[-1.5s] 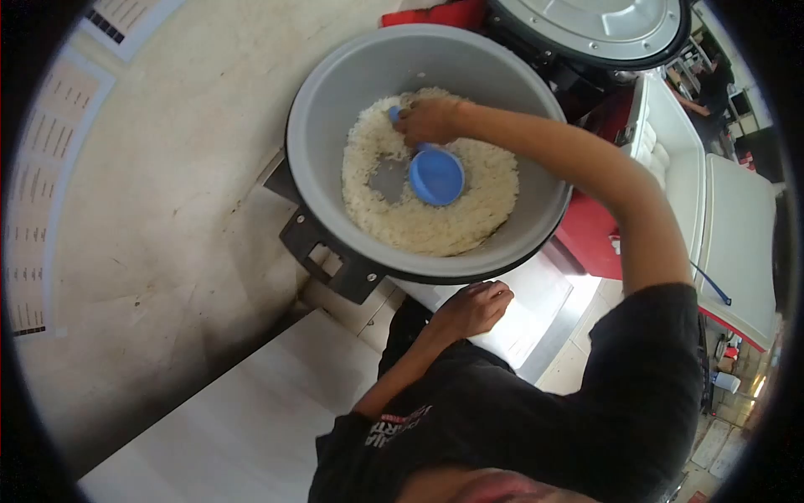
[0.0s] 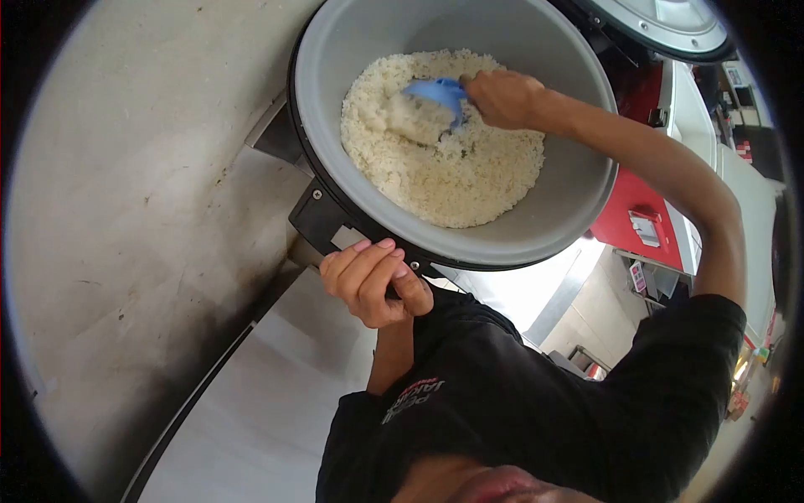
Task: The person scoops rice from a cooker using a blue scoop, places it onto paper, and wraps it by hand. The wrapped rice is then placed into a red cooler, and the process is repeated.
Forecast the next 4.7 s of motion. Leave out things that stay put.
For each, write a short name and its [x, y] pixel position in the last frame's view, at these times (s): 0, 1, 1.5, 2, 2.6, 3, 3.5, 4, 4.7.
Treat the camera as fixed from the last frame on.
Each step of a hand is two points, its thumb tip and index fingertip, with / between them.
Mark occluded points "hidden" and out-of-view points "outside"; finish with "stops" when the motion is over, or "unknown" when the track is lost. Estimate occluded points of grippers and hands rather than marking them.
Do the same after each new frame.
blue plastic rice scoop: [442, 96] [452, 30] [477, 153] [425, 101] [494, 161] [439, 89] [463, 76] [417, 55] [491, 151]
left hand: [399, 260]/[395, 249] [399, 263]/[395, 251] [402, 268]/[400, 254] [387, 263]/[386, 250] [377, 261]/[376, 249] [350, 235]/[352, 227] [350, 232]/[353, 224] stops
right hand: [482, 96]/[474, 84] [509, 27]/[480, 4] [504, 150]/[495, 143] [492, 115]/[473, 95] [524, 155]/[512, 147] [480, 104]/[468, 92] [500, 74]/[473, 55] [446, 43]/[432, 28] [524, 137]/[507, 137]

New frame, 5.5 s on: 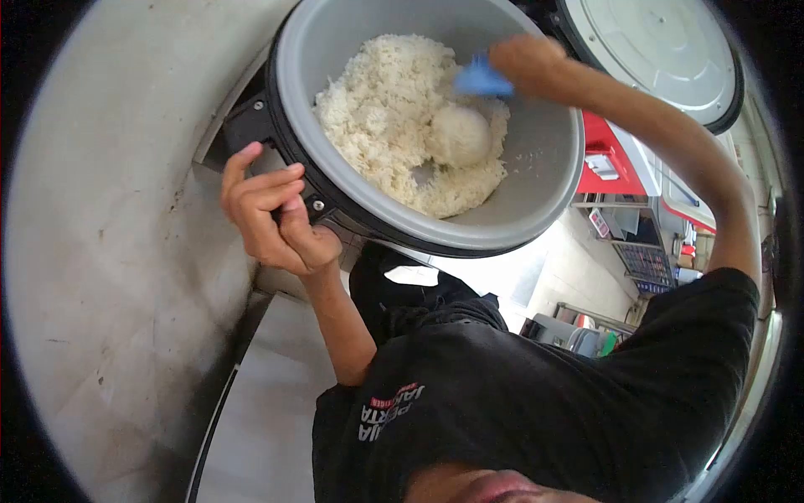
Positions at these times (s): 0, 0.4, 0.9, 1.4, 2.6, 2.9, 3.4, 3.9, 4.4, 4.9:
blue plastic rice scoop: [482, 78] [469, 112] [453, 170] [449, 56] [383, 151] [422, 28] [422, 191] [364, 157] [381, 69] [371, 172]
left hand: [290, 194]/[295, 183] [496, 245]/[433, 244] [448, 260]/[394, 267] [449, 243]/[403, 261] [503, 252]/[408, 249] [501, 253]/[407, 250] [501, 244]/[410, 249] [509, 241]/[418, 250] [508, 227]/[436, 242] [493, 219]/[436, 243]
right hand: [521, 74]/[506, 63] [503, 104]/[490, 97] [480, 168]/[482, 164] [494, 54]/[475, 34] [424, 149]/[417, 144] [496, 36]/[478, 14] [486, 164]/[456, 154] [427, 150]/[408, 140] [456, 76]/[437, 52] [445, 161]/[423, 146]

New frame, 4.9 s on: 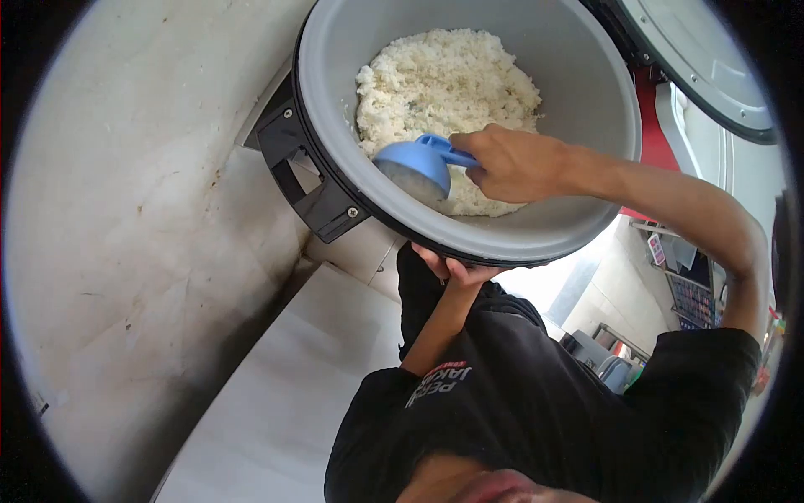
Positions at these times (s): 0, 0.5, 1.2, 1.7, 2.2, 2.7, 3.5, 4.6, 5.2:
blue plastic rice scoop: [418, 165] [468, 145] [630, 176] [535, 250] [511, 221] [564, 139] [441, 87] stops
white wrapping paper sheet: [531, 283] [531, 283] [531, 283] [531, 283] [531, 283] [620, 283] [630, 296] [613, 291] [629, 300]
round portion of rice: [413, 182] [455, 151] [651, 169] [547, 246] [556, 249] [569, 253] [569, 253] hidden hidden
left hand: [526, 238]/[450, 258] [536, 234]/[445, 249] [510, 231]/[411, 219] [503, 270]/[515, 257] [499, 262]/[514, 255] [502, 266]/[519, 261] [515, 246]/[526, 239] [528, 272]/[545, 260] [540, 224]/[565, 211]
right hand: [481, 168]/[463, 149] [553, 168]/[516, 158] [664, 239]/[653, 237] [568, 283]/[564, 266] [544, 258]/[554, 235] [640, 255]/[677, 236] [540, 284]/[546, 267] [553, 227]/[566, 208] [570, 246]/[570, 243]

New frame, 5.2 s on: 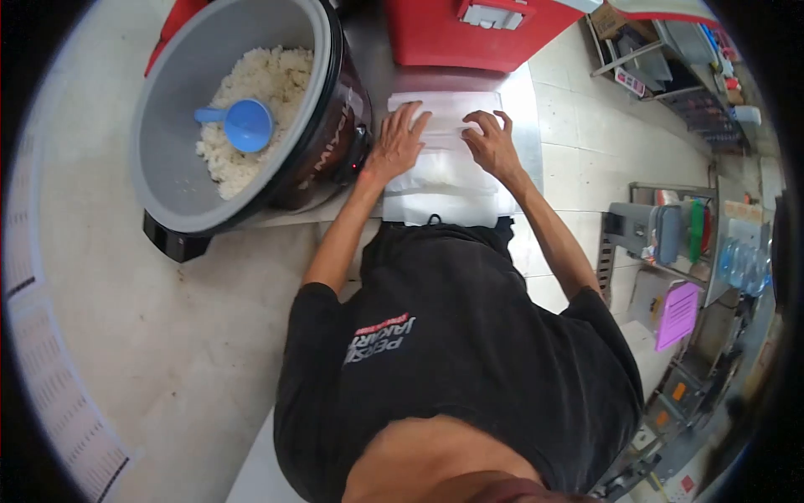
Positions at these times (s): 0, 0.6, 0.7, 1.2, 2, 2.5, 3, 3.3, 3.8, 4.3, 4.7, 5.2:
white wrapping paper sheet: [443, 145] [443, 161] [442, 166] [439, 177] [437, 164] [439, 165] [469, 150] [470, 150] [492, 95] outside outside hidden
round portion of rice: hidden [443, 165] [442, 169] [440, 176] [438, 163] [440, 164] [470, 149] [471, 149] [493, 91] outside outside hidden
left hand: [419, 140]/[427, 111] [406, 165]/[417, 161] [404, 169]/[412, 166] [409, 182]/[417, 171] [413, 158]/[410, 154] [420, 161]/[418, 152] [455, 149]/[450, 139] [449, 152]/[449, 145] [456, 125]/[440, 107] [418, 140]/[415, 133] [418, 138]/[416, 132] [417, 166]/[410, 144]
right hand: [469, 135]/[466, 132] [476, 179]/[464, 173] [476, 180]/[464, 174] [471, 183]/[465, 176] [459, 164]/[467, 157] [460, 191]/[456, 168] [454, 145]/[460, 142] [456, 161]/[459, 147] [475, 117]/[474, 81] outside outside outside

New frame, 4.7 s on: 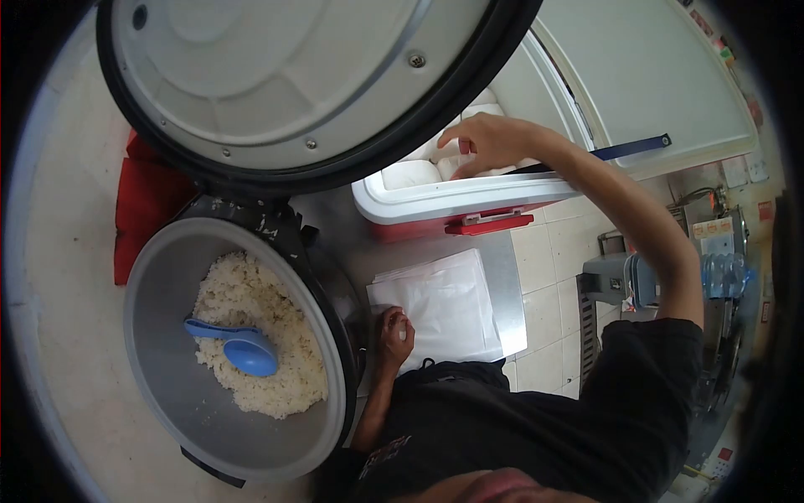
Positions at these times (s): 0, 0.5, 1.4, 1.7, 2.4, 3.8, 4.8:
blue plastic rice scoop: [244, 348] [244, 348] [204, 303] [212, 346] [241, 394] [265, 397] [475, 316]
round portion of rice: hidden hidden hidden hidden [232, 432] [251, 438] [462, 336]
left hand: [408, 318]/[405, 313] [425, 394]/[415, 373] [253, 481]/[244, 472] [250, 477]/[243, 472] [252, 482]/[244, 472] [250, 477]/[245, 471] [393, 425]/[382, 421]
right hand: [459, 178]/[452, 148] [493, 225]/[480, 215] [218, 287]/[196, 276] [226, 348]/[231, 338] [250, 403]/[253, 400] [275, 420]/[274, 412] [492, 339]/[492, 358]

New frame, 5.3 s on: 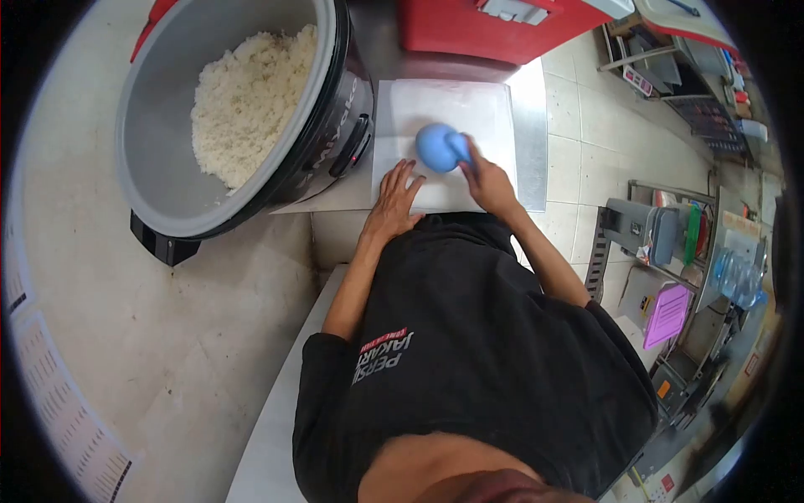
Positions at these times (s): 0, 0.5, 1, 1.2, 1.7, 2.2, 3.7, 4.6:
blue plastic rice scoop: [442, 147] [454, 63] [271, 67] [255, 86] stops
white wrapping paper sheet: [446, 143] [446, 143] [447, 144] [442, 135] [442, 143] [444, 158] [439, 138] [441, 161]
round portion of rice: [457, 133] [436, 150] [436, 150] [436, 150] [436, 146] [446, 162] [433, 151] [446, 161]
left hand: [421, 207]/[424, 172] [397, 206]/[407, 195] [385, 189]/[393, 183] [394, 180]/[400, 174] [398, 176]/[409, 165] [404, 167]/[405, 161] [439, 175]/[447, 152] [413, 185]/[418, 164]
right hand: [465, 162]/[467, 130] [476, 116]/[500, 68] [295, 54]/[253, 27] [437, 131]/[433, 94] [480, 186]/[472, 172] [486, 163]/[485, 159] [459, 116]/[458, 109] [467, 181]/[470, 169]

